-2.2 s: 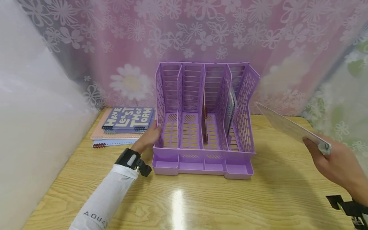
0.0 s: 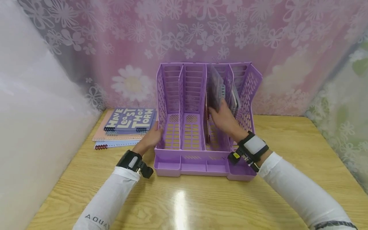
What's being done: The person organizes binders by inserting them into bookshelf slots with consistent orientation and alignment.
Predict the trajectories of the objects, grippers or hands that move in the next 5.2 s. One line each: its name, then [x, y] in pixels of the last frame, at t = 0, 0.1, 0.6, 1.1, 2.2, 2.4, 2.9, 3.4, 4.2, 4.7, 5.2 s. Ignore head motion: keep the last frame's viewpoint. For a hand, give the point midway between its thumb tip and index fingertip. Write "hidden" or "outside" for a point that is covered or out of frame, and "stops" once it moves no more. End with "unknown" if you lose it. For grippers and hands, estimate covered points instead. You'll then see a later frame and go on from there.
pale gray notebook with teal rings: [216, 93] [209, 115] [208, 120] stops
left hand: [165, 124] [165, 124] [165, 123] [166, 123] [165, 124] [165, 123] [164, 123] [165, 123] [133, 122] [126, 125] [122, 127]
right hand: [216, 103] [213, 112] [210, 124] [216, 128] [262, 111] [259, 114] [247, 119] stops

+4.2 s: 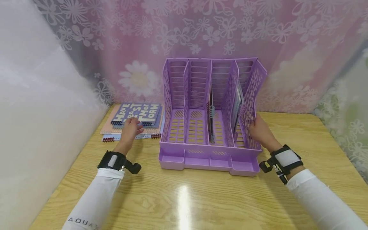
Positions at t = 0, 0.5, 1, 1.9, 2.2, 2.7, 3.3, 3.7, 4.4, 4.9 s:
purple notebook with bold cream lettering: [137, 113] [137, 113] [137, 113] [138, 112] [137, 111] [138, 112] [123, 104] [116, 101] [143, 98] [166, 99]
left hand: [139, 117] [133, 120] [128, 121] [130, 120] [132, 117] [133, 117] [121, 112] [113, 115] [137, 114] [159, 116]

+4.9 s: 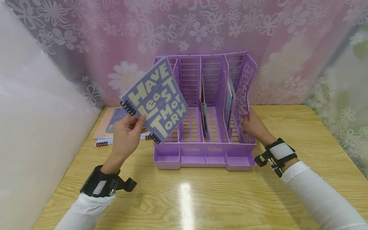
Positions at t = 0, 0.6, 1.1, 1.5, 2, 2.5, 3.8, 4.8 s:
purple notebook with bold cream lettering: [155, 100] [178, 90] [175, 90] [194, 92] [195, 106] stops
purple notebook with outlined lettering: [118, 119] [118, 119] [118, 119] [118, 119] [118, 119] [118, 119] [118, 119] [127, 114]
left hand: [149, 117] [170, 106] [169, 103] [194, 101] [183, 108] [136, 107] [124, 126] [130, 121]

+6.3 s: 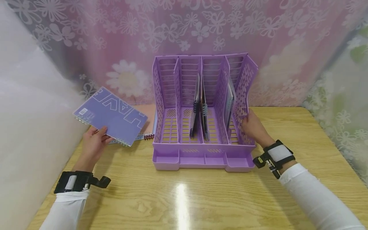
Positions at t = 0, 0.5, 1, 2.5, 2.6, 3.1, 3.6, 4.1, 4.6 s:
purple notebook with outlined lettering: [112, 116] [112, 123] [114, 127] [175, 111] [175, 109] [184, 101] [189, 91] [192, 108] [192, 108]
left hand: [112, 126] [108, 133] [107, 138] [154, 122] [157, 119] [171, 113] [183, 103] [185, 106] [150, 110]

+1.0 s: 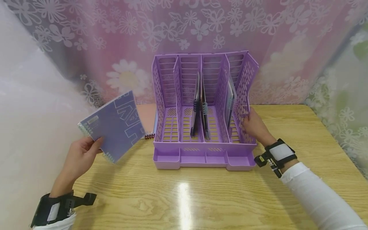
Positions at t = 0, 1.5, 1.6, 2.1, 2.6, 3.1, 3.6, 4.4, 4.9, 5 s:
purple notebook with outlined lettering: [114, 127] [174, 111] [174, 108] [183, 100] [189, 90] [191, 107] stops
left hand: [108, 138] [154, 122] [156, 118] [171, 112] [182, 102] [185, 105] [150, 109] [122, 131] [118, 136] [118, 136]

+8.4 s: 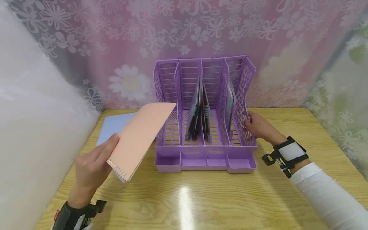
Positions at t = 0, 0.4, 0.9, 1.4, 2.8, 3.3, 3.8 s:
peach spiral notebook: [141, 139] [157, 149] [176, 148] [176, 131] [162, 92] [163, 91] [166, 102]
left hand: [121, 144] [134, 147] [150, 146] [154, 137] [153, 108] [160, 111] [171, 119]

